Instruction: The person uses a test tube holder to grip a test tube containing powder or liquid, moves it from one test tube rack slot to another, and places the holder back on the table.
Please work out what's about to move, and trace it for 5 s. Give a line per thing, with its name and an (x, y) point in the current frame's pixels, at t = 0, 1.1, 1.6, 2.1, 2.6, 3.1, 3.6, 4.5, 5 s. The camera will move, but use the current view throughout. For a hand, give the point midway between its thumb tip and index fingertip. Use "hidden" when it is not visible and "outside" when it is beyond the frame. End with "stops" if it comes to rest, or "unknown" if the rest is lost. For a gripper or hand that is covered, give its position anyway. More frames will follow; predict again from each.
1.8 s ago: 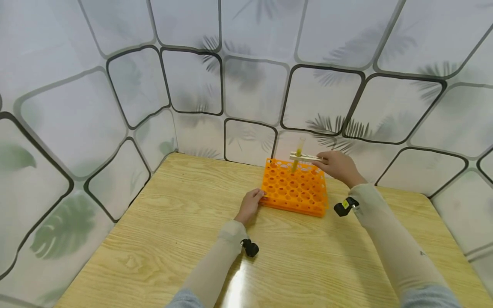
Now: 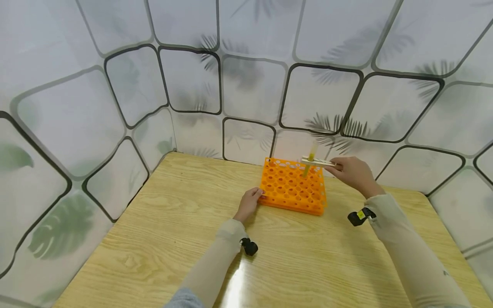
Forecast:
test tube with yellow liquid: (310, 159) (318, 162) (318, 166) (318, 170) (318, 172) (318, 175) stops
wooden test tube holder: (318, 163) (325, 167) (326, 172) (326, 176) (325, 178) (324, 181) stops
right hand: (327, 168) (334, 170) (335, 176) (334, 179) (333, 182) (332, 185) (332, 187) stops

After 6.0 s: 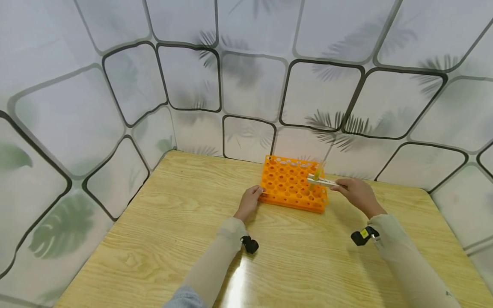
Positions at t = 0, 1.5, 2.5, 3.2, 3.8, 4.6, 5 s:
wooden test tube holder: (324, 181) (326, 177) (329, 171) (330, 167) (332, 163) (346, 159) (355, 161)
right hand: (331, 189) (335, 182) (337, 177) (340, 172) (342, 168) (357, 164) (366, 167)

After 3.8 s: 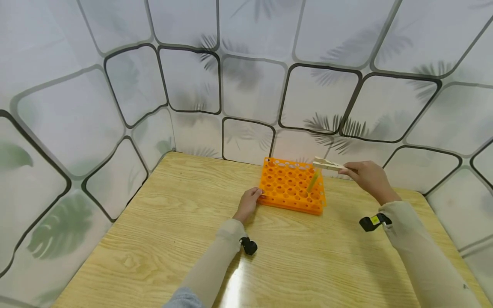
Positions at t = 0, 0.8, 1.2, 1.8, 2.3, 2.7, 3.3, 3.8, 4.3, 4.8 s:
wooden test tube holder: (330, 165) (343, 161) (352, 163) (367, 170) (370, 177) (365, 182) (356, 193) (353, 201) (351, 205) (351, 205)
right hand: (340, 170) (355, 166) (364, 169) (377, 177) (377, 183) (370, 189) (362, 198) (358, 205) (357, 210) (356, 211)

